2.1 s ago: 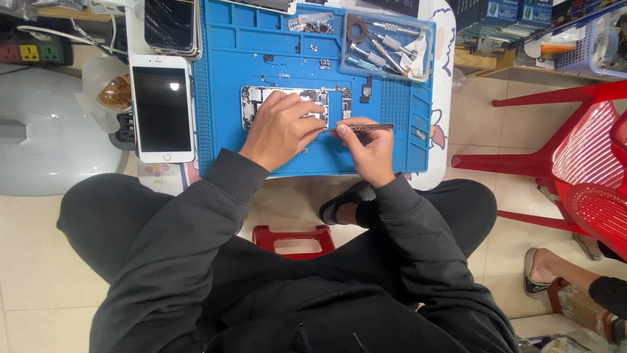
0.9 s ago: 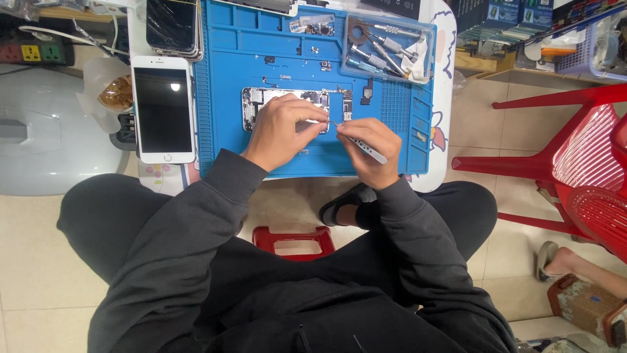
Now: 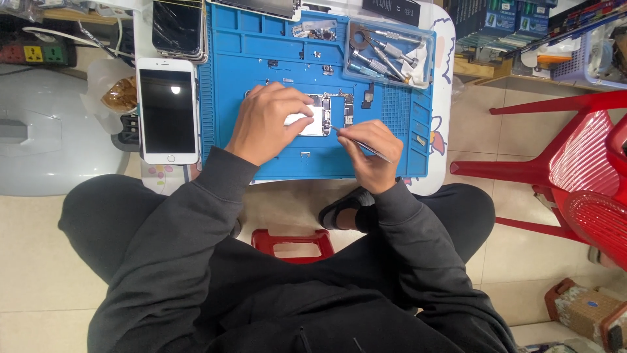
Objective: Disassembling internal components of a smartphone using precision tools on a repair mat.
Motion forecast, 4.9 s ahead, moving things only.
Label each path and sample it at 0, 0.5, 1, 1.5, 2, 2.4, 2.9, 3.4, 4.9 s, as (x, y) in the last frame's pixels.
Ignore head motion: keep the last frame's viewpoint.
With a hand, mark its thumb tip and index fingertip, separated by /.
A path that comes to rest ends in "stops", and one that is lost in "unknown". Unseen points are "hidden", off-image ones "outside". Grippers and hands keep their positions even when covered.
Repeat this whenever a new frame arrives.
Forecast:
metal tweezers: (364, 146) (305, 146) (296, 149) (294, 150) (294, 150) (307, 150) (351, 136) (348, 136) (348, 130)
left hand: (308, 116)/(310, 116) (292, 108)/(286, 111) (295, 113)/(282, 116) (297, 117)/(285, 115) (297, 117)/(285, 114) (297, 116)/(288, 113) (307, 114)/(312, 102) (305, 101)/(307, 99) (309, 101)/(310, 102)
right hand: (338, 133)/(335, 133) (277, 151)/(276, 148) (276, 154)/(272, 152) (276, 153)/(271, 151) (276, 154)/(272, 151) (284, 156)/(279, 153) (333, 128)/(337, 124) (328, 131)/(337, 124) (331, 119)/(336, 115)

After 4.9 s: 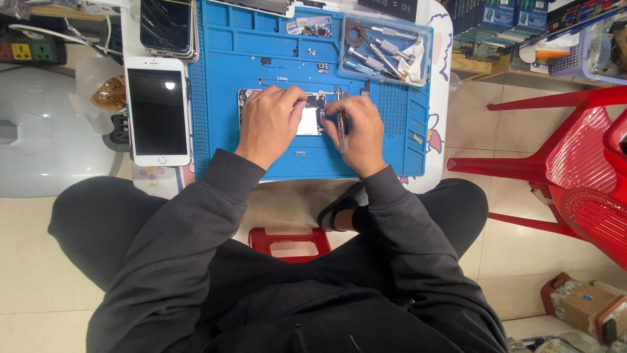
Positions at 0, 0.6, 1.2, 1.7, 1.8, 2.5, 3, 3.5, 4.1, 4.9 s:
metal tweezers: (342, 130) (341, 138) (337, 140) (336, 141) (336, 142) (334, 141) (371, 135) (369, 129) (378, 142) (426, 141)
black charging port flex cable: (318, 106) (318, 106) (318, 105) (318, 105) (318, 105) (319, 103) (315, 99) (333, 94) (306, 105) (301, 101)
left hand: (301, 101)/(303, 101) (302, 102)/(302, 102) (301, 102)/(303, 101) (301, 102)/(304, 102) (301, 102)/(304, 101) (302, 103)/(305, 102) (299, 97)/(302, 95) (313, 102)/(312, 87) (321, 111)/(319, 114) (313, 117)/(313, 110)
right hand: (325, 119)/(330, 115) (324, 126)/(328, 126) (325, 123)/(325, 131) (324, 126)/(323, 133) (324, 127)/(322, 134) (322, 125)/(321, 132) (369, 108)/(354, 105) (339, 111)/(348, 106) (338, 138)/(363, 106) (414, 148)/(431, 125)

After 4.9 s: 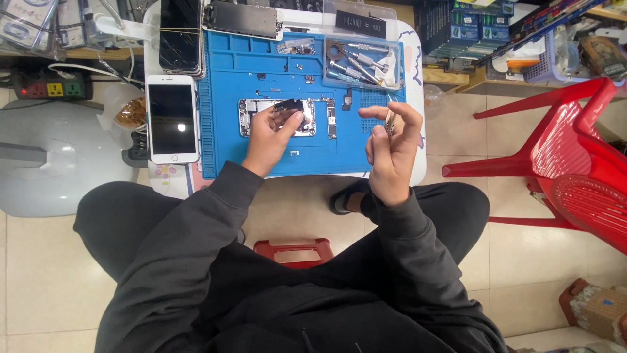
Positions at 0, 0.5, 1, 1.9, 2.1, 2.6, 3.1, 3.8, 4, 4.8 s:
metal tweezers: (390, 120) (371, 110) (349, 86) (337, 103) (338, 104) (339, 106) (342, 107) (342, 111) stops
black charging port flex cable: (291, 106) (289, 117) (314, 77) (305, 83) (308, 85) (310, 85) (314, 92) (316, 91) (318, 92) (320, 97)
left hand: (300, 115)/(301, 110) (299, 121)/(301, 119) (316, 90)/(318, 83) (311, 99)/(313, 91) (315, 99)/(317, 92) (317, 100)/(318, 92) (319, 107)/(319, 99) (318, 107)/(319, 99) (320, 109)/(321, 101) (323, 116)/(324, 108)
right hand: (382, 127)/(392, 105) (374, 110)/(363, 100) (344, 79)/(332, 78) (328, 100)/(315, 94) (331, 97)/(318, 93) (330, 102)/(318, 96) (330, 102)/(318, 100) (329, 108)/(318, 106) (330, 110)/(319, 109) (328, 113)/(318, 110)

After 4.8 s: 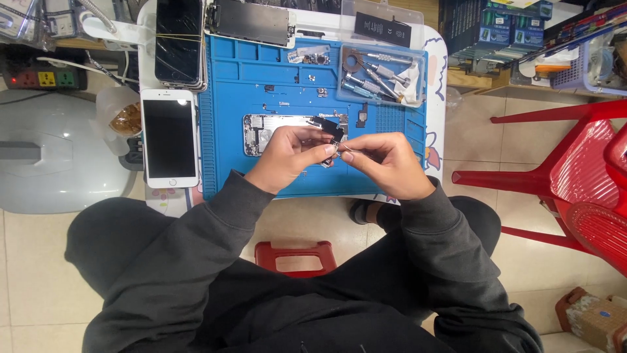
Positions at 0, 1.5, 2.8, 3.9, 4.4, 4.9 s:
metal tweezers: (359, 153) (362, 152) (361, 151) (364, 149) (367, 133) (362, 145)
black charging port flex cable: (333, 128) (333, 130) (333, 131) (332, 115) (308, 105) (307, 105)
left hand: (336, 151)/(337, 139) (335, 154)/(337, 142) (333, 152)/(336, 139) (331, 139)/(330, 124) (322, 129)/(326, 125) (322, 129)/(327, 125)
right hand: (342, 151)/(331, 146) (342, 151)/(334, 151) (341, 144)/(334, 152) (332, 149)/(334, 149) (357, 128)/(365, 115) (342, 141)/(340, 136)

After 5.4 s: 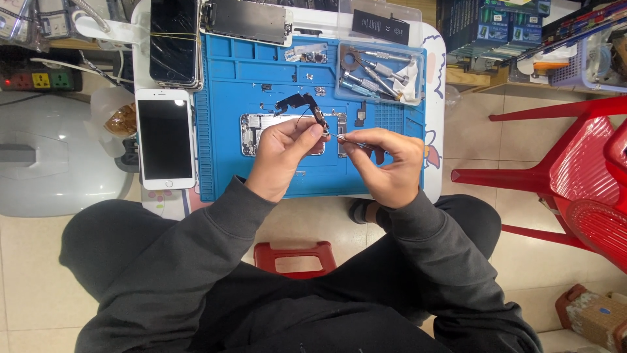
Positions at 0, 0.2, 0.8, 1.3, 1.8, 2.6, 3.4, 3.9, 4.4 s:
black charging port flex cable: (310, 102) (314, 100) (316, 100) (319, 104) (314, 118) (314, 120) (331, 117) (343, 119) (343, 120)
left hand: (320, 128)/(326, 123) (322, 128)/(326, 123) (323, 130)/(327, 125) (325, 133)/(328, 127) (332, 140)/(329, 131) (329, 139)/(328, 131) (334, 149)/(333, 138) (336, 149)/(338, 144) (335, 150)/(337, 150)
right hand: (346, 139)/(343, 137) (345, 140)/(343, 138) (348, 141)/(343, 139) (348, 142)/(341, 141) (342, 144)/(333, 138) (340, 143)/(335, 136) (348, 146)/(341, 151) stops

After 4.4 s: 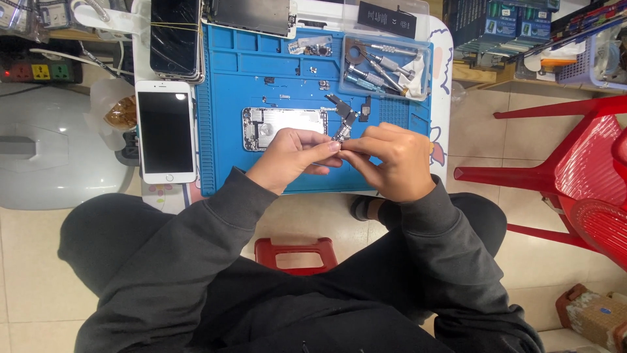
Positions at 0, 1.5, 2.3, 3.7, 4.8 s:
metal tweezers: (362, 152) (369, 154) (374, 155) (319, 52) (241, 30)
black charging port flex cable: (348, 116) (346, 114) (350, 116) (283, 48) (207, 43)
left hand: (339, 147)/(341, 147) (341, 150)/(343, 150) (342, 151)/(345, 154) (288, 144)/(287, 134) (306, 168)/(300, 176)
right hand: (345, 147)/(344, 149) (340, 151)/(335, 152) (346, 154)/(341, 159) (293, 54)/(301, 64) (233, 33)/(255, 61)

